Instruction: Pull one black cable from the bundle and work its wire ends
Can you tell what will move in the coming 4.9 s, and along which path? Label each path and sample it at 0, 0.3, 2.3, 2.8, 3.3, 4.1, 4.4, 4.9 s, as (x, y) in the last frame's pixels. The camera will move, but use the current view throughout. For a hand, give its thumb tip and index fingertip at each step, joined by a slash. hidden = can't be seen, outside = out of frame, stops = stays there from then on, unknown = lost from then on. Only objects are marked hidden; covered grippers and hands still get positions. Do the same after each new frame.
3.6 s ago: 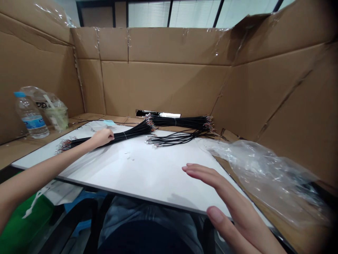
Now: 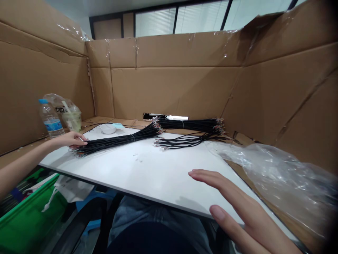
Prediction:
single black cable: hidden hidden hidden hidden (142, 79) (142, 116) (120, 120) (115, 138)
right hand: (209, 201)/(193, 176) (209, 202)/(193, 177) (202, 208)/(186, 183) (195, 210)/(181, 186) (198, 208)/(184, 185) (180, 196)/(173, 178) (166, 193)/(162, 193) (165, 185)/(163, 193)

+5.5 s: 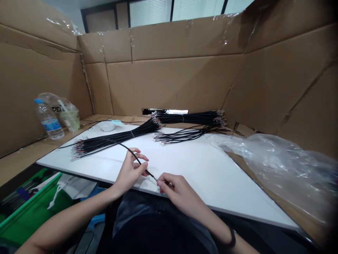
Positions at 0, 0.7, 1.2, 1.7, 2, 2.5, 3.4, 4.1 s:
single black cable: (108, 140) (102, 166) (100, 171) (101, 171) (104, 171) (112, 171) stops
small white connector: hidden hidden hidden (153, 154) (174, 168) (178, 176) (171, 180) (169, 178)
left hand: (150, 161)/(139, 153) (153, 176)/(158, 173) (152, 175)/(155, 177) (154, 175)/(155, 175) (161, 178)/(161, 176) (165, 176)/(166, 179) (164, 178)/(168, 179) (164, 180)/(165, 180)
right hand: (159, 181)/(159, 192) (160, 174)/(156, 179) (148, 155)/(145, 153) (149, 155)/(150, 153) (172, 169)/(174, 167) (175, 176)/(171, 176) (170, 179)/(167, 182) (171, 178)/(168, 181)

